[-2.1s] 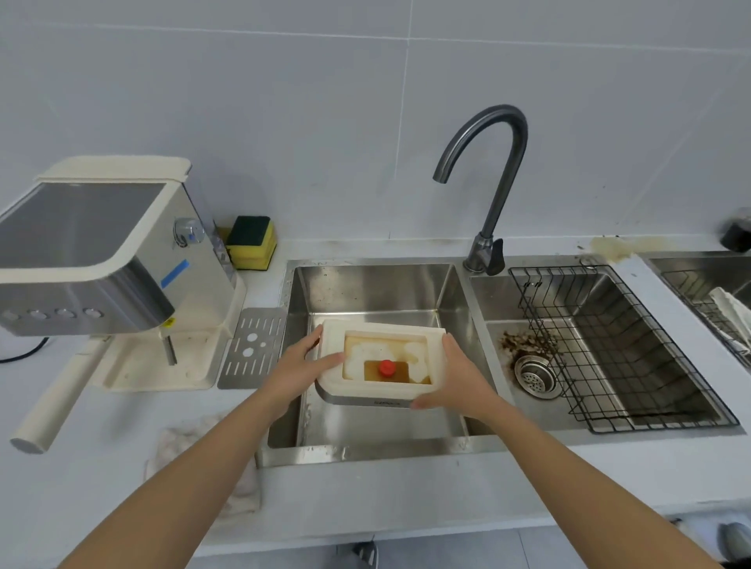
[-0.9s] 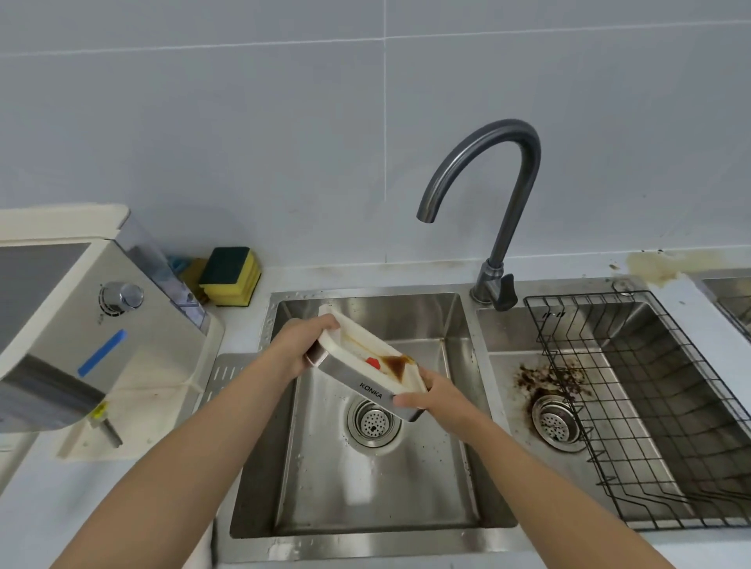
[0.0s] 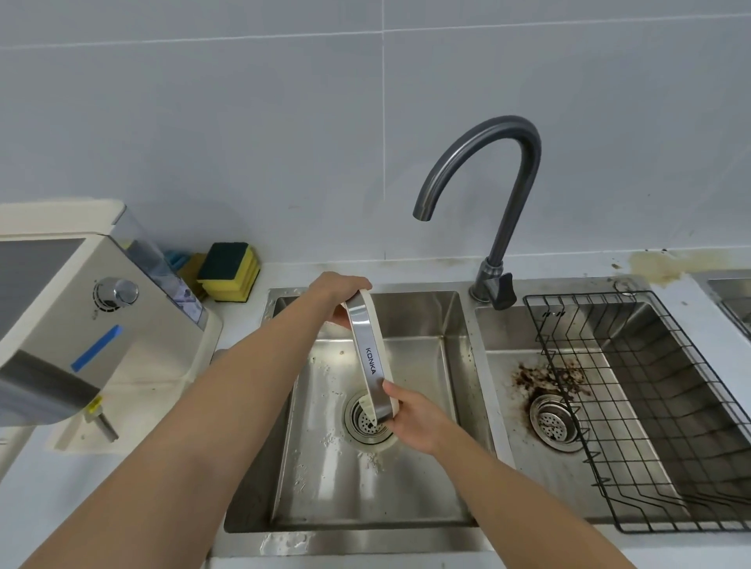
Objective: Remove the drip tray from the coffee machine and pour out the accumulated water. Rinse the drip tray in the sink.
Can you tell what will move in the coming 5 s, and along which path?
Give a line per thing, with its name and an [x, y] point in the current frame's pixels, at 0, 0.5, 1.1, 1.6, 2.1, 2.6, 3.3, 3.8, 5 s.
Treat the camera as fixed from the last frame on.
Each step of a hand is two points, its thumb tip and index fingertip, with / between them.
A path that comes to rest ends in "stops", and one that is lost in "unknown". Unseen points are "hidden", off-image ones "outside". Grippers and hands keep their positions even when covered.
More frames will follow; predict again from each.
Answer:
cream drip tray with red float: [372, 355] [368, 330] [352, 381] [369, 356] [377, 338] [379, 323] [393, 329] [392, 325] [384, 329]
left hand: [371, 290]/[360, 297] [363, 257]/[353, 270] [349, 314]/[343, 322] [349, 312]/[350, 311] [339, 338]/[341, 323] [345, 325]/[351, 312] [356, 328]/[368, 322] [354, 326]/[366, 320] [346, 332]/[355, 325]
right hand: [377, 385]/[363, 383] [372, 366]/[360, 364] [358, 411]/[352, 411] [383, 397]/[388, 382] [411, 341]/[434, 313] [485, 263]/[483, 274] [490, 287]/[494, 280] [493, 289]/[498, 284] [474, 290]/[500, 286]

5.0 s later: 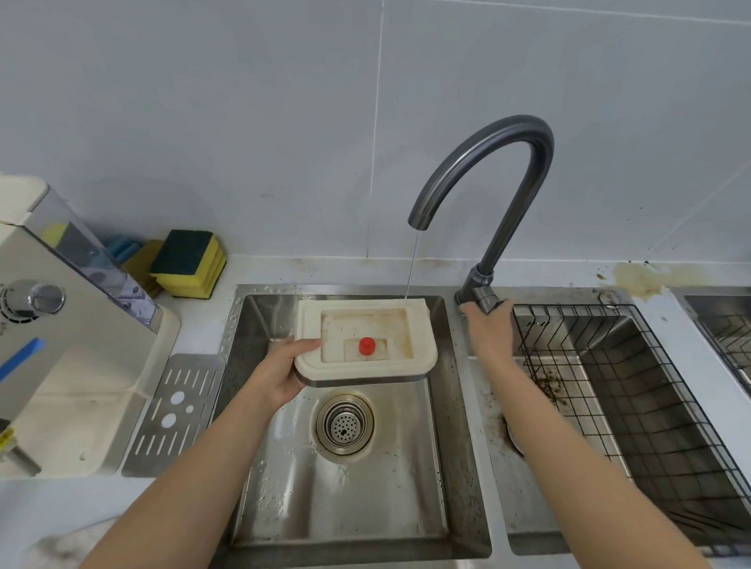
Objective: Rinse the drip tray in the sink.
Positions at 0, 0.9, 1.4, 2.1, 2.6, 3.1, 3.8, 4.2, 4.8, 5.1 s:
cream drip tray with red float: [365, 340] [371, 338] [400, 329] [417, 315] [430, 313] [413, 299] [408, 310] [404, 308] [376, 300] [372, 298]
left hand: [323, 343]/[333, 333] [332, 344]/[334, 328] [362, 335]/[363, 317] [376, 323]/[378, 307] [393, 320]/[389, 299] [376, 311]/[373, 285] [373, 329]/[370, 295] [363, 319]/[363, 292] [338, 312]/[338, 286] [339, 318]/[338, 286]
right hand: [465, 303]/[491, 297] [382, 315]/[415, 282] [387, 314]/[414, 280] [371, 312]/[378, 277] [391, 304]/[393, 269] [396, 308]/[401, 269] [365, 336]/[369, 292] [371, 326]/[367, 287] [375, 322]/[397, 277] [377, 329]/[393, 315]

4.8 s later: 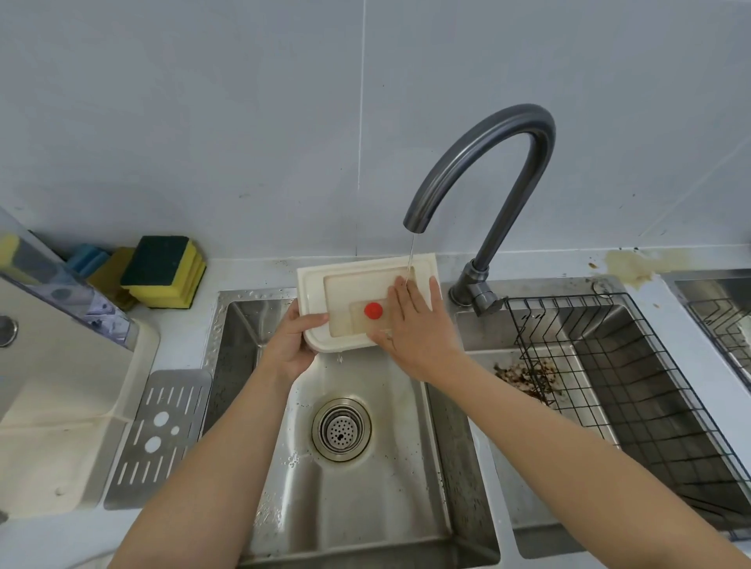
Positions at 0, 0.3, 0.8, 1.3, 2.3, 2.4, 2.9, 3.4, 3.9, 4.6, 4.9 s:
cream drip tray with red float: [370, 304] [366, 302] [392, 300] [393, 292] [356, 293] [358, 295] [360, 280] [366, 268] [362, 280] [334, 302] [329, 318]
left hand: [330, 318]/[328, 291] [331, 325]/[329, 292] [342, 331]/[345, 289] [343, 333]/[352, 288] [306, 333]/[315, 287] [306, 331]/[314, 286] [314, 297]/[314, 263] [321, 293]/[315, 256] [312, 309]/[310, 276] [285, 323]/[294, 296] [277, 334]/[290, 313]
right hand: [370, 328]/[390, 279] [372, 336]/[388, 319] [358, 335]/[364, 281] [365, 349]/[352, 319] [403, 292]/[417, 259] [398, 295]/[436, 251] [388, 305]/[391, 283] [386, 293]/[391, 266] [387, 291]/[393, 270] [385, 298]/[385, 291] [393, 302]/[382, 306]

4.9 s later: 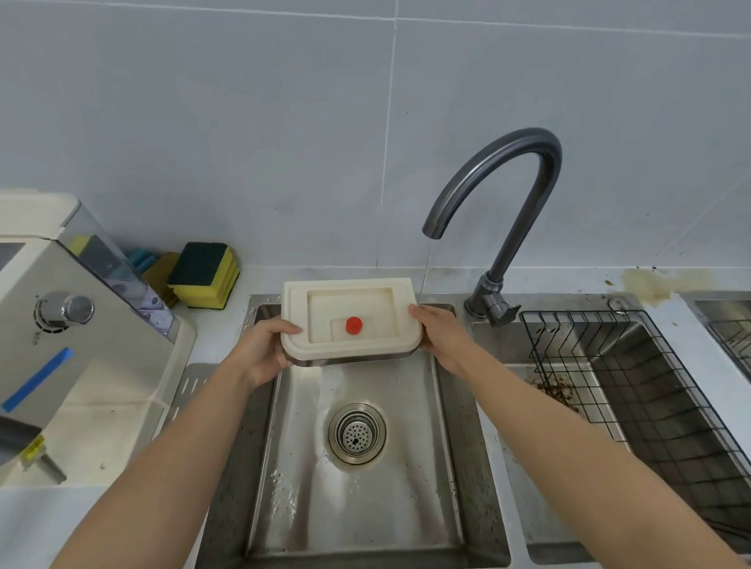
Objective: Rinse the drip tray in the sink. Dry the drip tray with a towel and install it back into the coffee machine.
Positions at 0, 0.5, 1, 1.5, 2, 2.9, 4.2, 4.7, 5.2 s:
cream drip tray with red float: [351, 319] [360, 337] [372, 336] [373, 331] [347, 328] [365, 345] [350, 361] [303, 392] [138, 533]
left hand: [303, 332]/[316, 313] [314, 344]/[319, 328] [325, 344]/[332, 323] [324, 338]/[333, 317] [304, 295]/[308, 296] [342, 301]/[321, 308] [281, 335]/[299, 349] [240, 399]/[254, 388] [48, 562]/[62, 535]
right hand: [410, 307]/[400, 311] [427, 319]/[435, 316] [475, 304]/[493, 303] [464, 292]/[501, 290] [404, 343]/[394, 327] [392, 334]/[387, 355] [402, 345]/[414, 334] [355, 411]/[387, 349] [271, 439]/[273, 430]

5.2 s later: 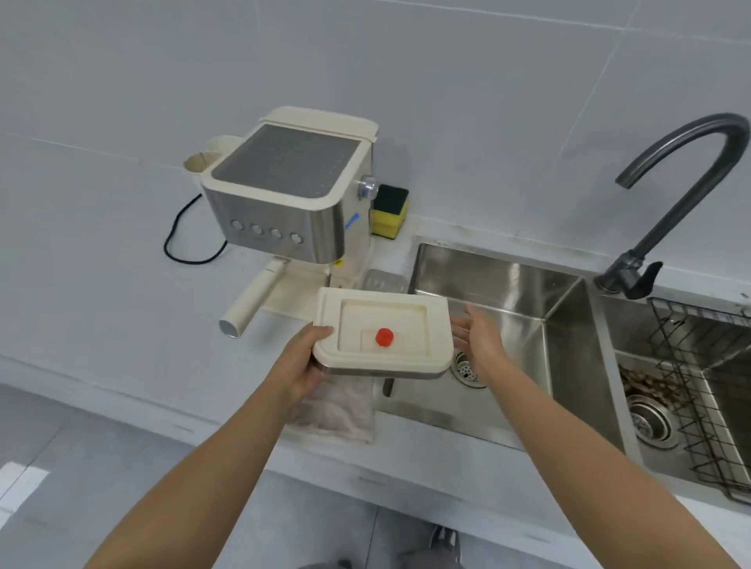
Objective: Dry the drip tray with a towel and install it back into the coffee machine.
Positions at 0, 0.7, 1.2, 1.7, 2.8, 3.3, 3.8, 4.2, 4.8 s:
cream drip tray with red float: [383, 333] [269, 395] [308, 392] [373, 374] [382, 353] [388, 350] [372, 344] [362, 342] [377, 341]
whitish towel: [334, 406] [326, 422] [386, 343] [393, 357] [338, 376] [351, 371] [380, 369] [417, 336] [426, 327]
left hand: [334, 331]/[342, 319] [217, 410]/[225, 388] [263, 403]/[270, 378] [330, 371]/[335, 356] [322, 336]/[354, 340] [332, 336]/[354, 345] [329, 338]/[341, 334] [323, 349]/[330, 336] [344, 350]/[352, 335]
right hand: [463, 308]/[455, 310] [350, 389]/[358, 393] [395, 329]/[401, 312] [356, 359]/[379, 325] [348, 401]/[355, 384] [343, 379]/[333, 364] [390, 373]/[374, 366] [426, 341]/[418, 340] [395, 322]/[393, 306]

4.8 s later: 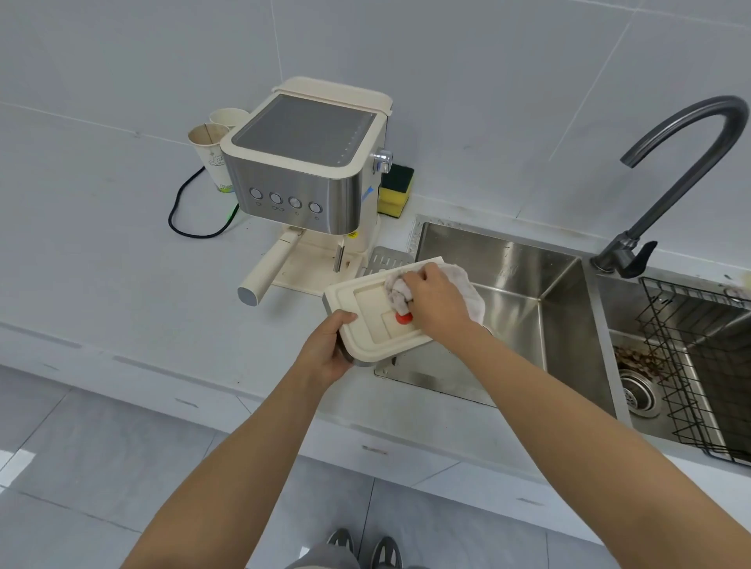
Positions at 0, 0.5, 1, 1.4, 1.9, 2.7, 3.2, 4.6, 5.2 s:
cream drip tray with red float: [391, 310] [394, 308] [379, 303] [386, 306] [385, 305] [289, 339] [239, 382] [315, 341] [316, 343]
whitish towel: [444, 293] [397, 290] [435, 291] [434, 332] [395, 338] [428, 302] [352, 345] [360, 364] [360, 364]
perforated metal drip grate: [388, 260] [388, 260] [388, 260] [388, 260] [388, 260] [388, 260] [388, 260] [392, 263] [408, 266]
left hand: [359, 318]/[367, 305] [358, 314]/[368, 303] [349, 311]/[349, 298] [359, 312]/[357, 300] [352, 309]/[356, 304] [253, 352]/[256, 334] [193, 394]/[203, 380] [266, 345]/[280, 332] [272, 350]/[285, 336]
right hand: [408, 293]/[405, 278] [392, 295]/[386, 296] [417, 305]/[412, 291] [395, 302]/[412, 310] [364, 307]/[376, 321] [422, 271]/[417, 266] [313, 396]/[324, 358] [384, 294]/[409, 302] [415, 308]/[422, 308]

